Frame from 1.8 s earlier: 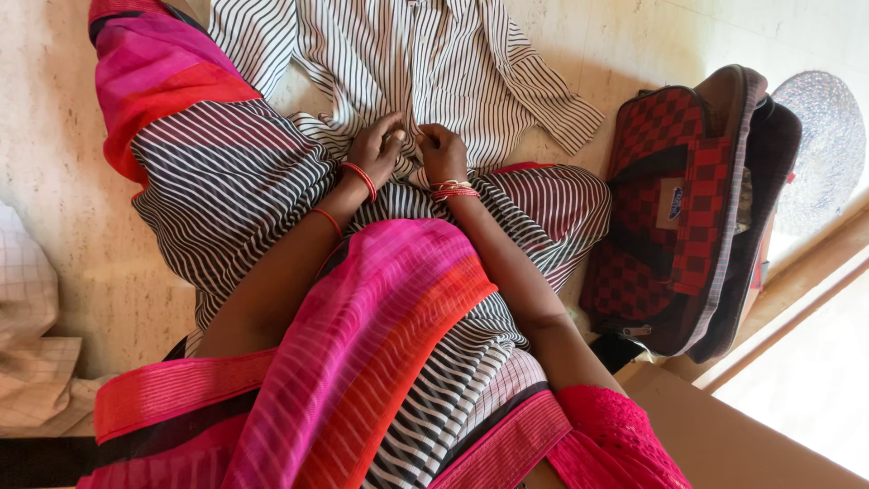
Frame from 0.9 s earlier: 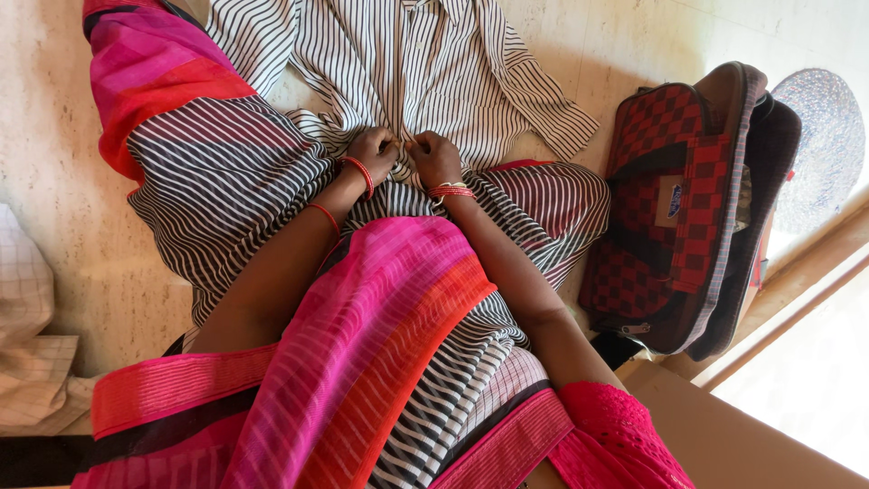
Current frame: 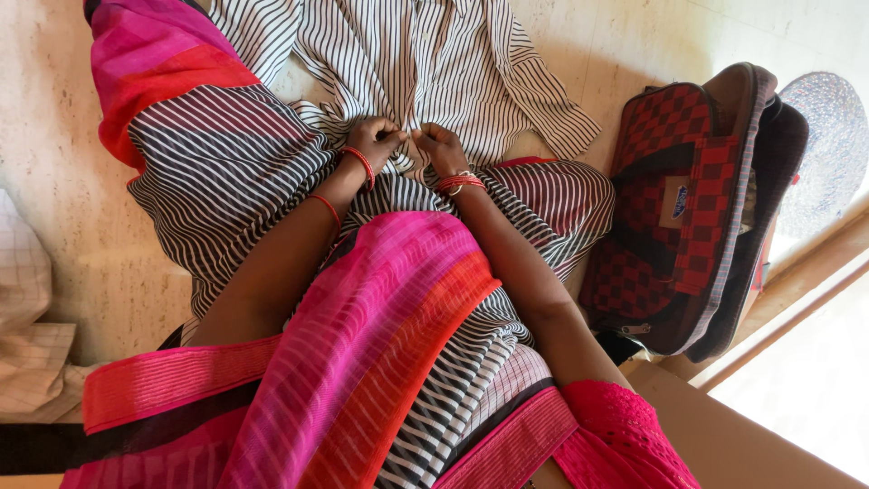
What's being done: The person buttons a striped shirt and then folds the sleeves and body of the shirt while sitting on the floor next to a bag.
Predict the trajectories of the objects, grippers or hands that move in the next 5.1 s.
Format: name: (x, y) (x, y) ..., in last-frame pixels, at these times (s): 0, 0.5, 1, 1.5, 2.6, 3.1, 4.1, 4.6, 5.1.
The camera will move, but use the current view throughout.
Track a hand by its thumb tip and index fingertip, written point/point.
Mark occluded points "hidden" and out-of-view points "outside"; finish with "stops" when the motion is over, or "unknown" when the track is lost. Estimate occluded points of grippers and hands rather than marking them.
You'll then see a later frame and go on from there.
left hand: (405, 134)/(396, 136) (401, 135)/(392, 139) (398, 133)/(391, 137) (401, 123)/(399, 136) (401, 122)/(391, 146) (403, 124)/(397, 137) (403, 169)/(402, 162) (403, 129)/(399, 124) (398, 133)/(391, 133)
right hand: (414, 130)/(415, 143) (407, 138)/(405, 136) (405, 141)/(403, 133) (404, 140)/(405, 135) (405, 142)/(402, 139) (406, 148)/(401, 146) (412, 130)/(417, 114) (410, 131)/(410, 133) (405, 134)/(411, 132)

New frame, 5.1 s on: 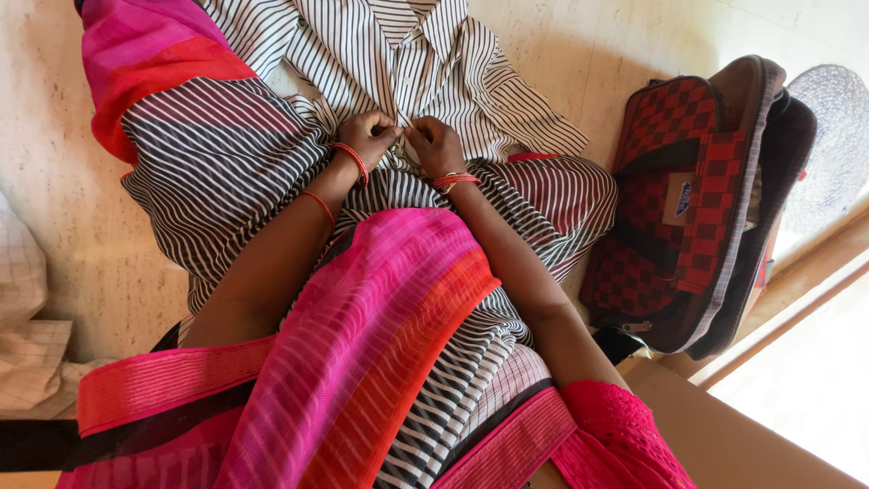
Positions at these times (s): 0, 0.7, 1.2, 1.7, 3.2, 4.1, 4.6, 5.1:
left hand: (399, 130)/(393, 130) (407, 132)/(390, 141) (400, 132)/(392, 135) (401, 131)/(383, 140) (395, 137)/(404, 110) (401, 127)/(395, 127) stops
right hand: (407, 131)/(413, 129) (408, 134)/(405, 132) (404, 137)/(405, 131) (404, 139)/(412, 131) (422, 112)/(425, 111) (409, 125)/(412, 125) (409, 128)/(407, 127) (407, 125)/(403, 123)

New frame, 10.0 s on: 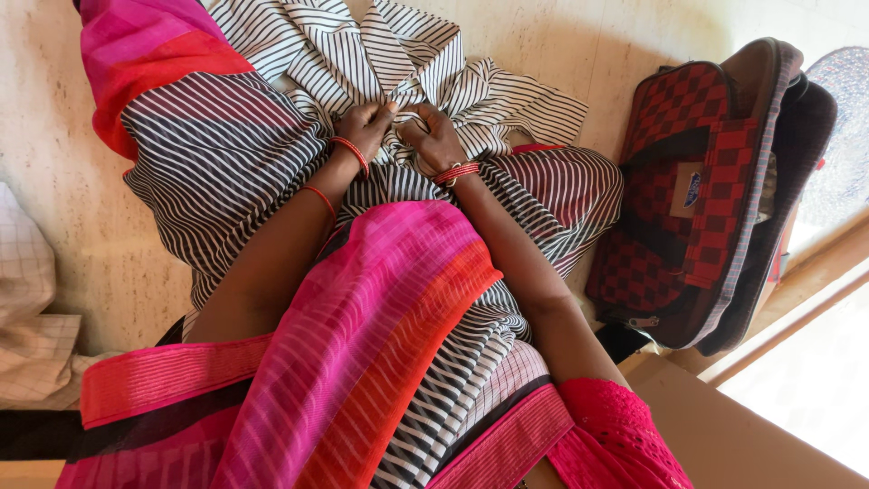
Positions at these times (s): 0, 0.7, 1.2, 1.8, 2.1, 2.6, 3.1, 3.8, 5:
left hand: (395, 105)/(388, 128) (393, 116)/(390, 122) (398, 116)/(395, 121) (398, 117)/(393, 122) (398, 117)/(394, 123) (396, 115)/(398, 121) (400, 119)/(401, 111) (401, 123)/(397, 113) (403, 125)/(393, 134)
right hand: (404, 128)/(402, 116) (401, 126)/(407, 114) (406, 123)/(407, 114) (410, 123)/(410, 113) (405, 125)/(410, 111) (402, 124)/(412, 108) (403, 125)/(407, 113) (408, 116)/(420, 118) (418, 107)/(437, 87)

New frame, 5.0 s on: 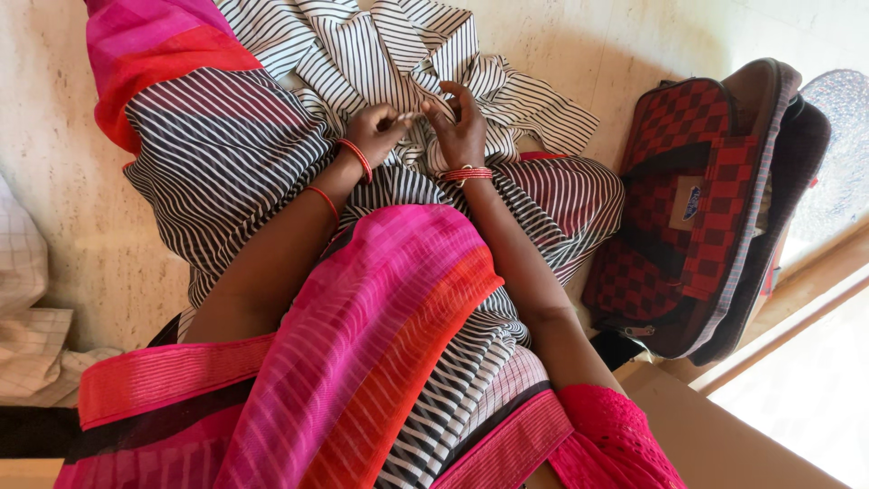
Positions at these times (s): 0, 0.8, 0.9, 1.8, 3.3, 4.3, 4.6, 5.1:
left hand: (408, 123)/(397, 132) (417, 138)/(418, 129) (421, 139)/(418, 130) (405, 128)/(402, 102) (398, 129)/(399, 109) (395, 121)/(384, 88) (402, 108)/(395, 71) (433, 55)/(431, 5)
right hand: (425, 106)/(444, 86) (429, 134)/(438, 139) (420, 138)/(428, 142) (418, 130)/(424, 124) (412, 132)/(418, 129) (406, 124)/(410, 118) (436, 112)/(429, 110) (450, 110)/(462, 103)

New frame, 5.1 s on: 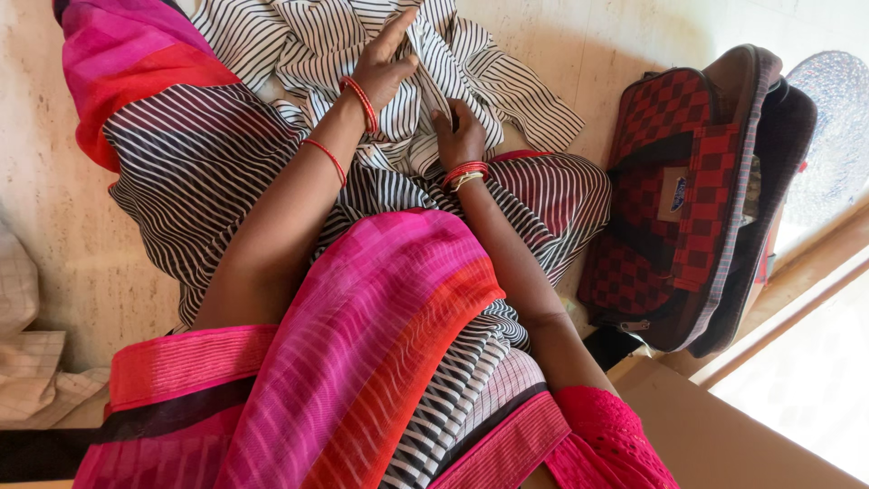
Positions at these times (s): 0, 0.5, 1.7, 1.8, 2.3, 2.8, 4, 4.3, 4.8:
white shirt with black stripes: (407, 88) (395, 74) (394, 78) (395, 77) (401, 79) (402, 72) (416, 86) (418, 82) (387, 73)
left hand: (416, 60)/(411, 12) (422, 124)/(400, 104) (403, 113)/(397, 114) (403, 114)/(399, 115) (410, 127)/(418, 120) (414, 137)/(421, 119) (420, 136)/(417, 130) (414, 133)/(408, 133) (407, 130)/(406, 115)
right hand: (436, 114)/(448, 106) (433, 107)/(444, 103) (443, 118)/(438, 103) (443, 118)/(438, 101) (431, 124)/(435, 124) (422, 130)/(422, 124) (411, 137)/(410, 130) (414, 134)/(417, 127) (407, 126)/(403, 128)

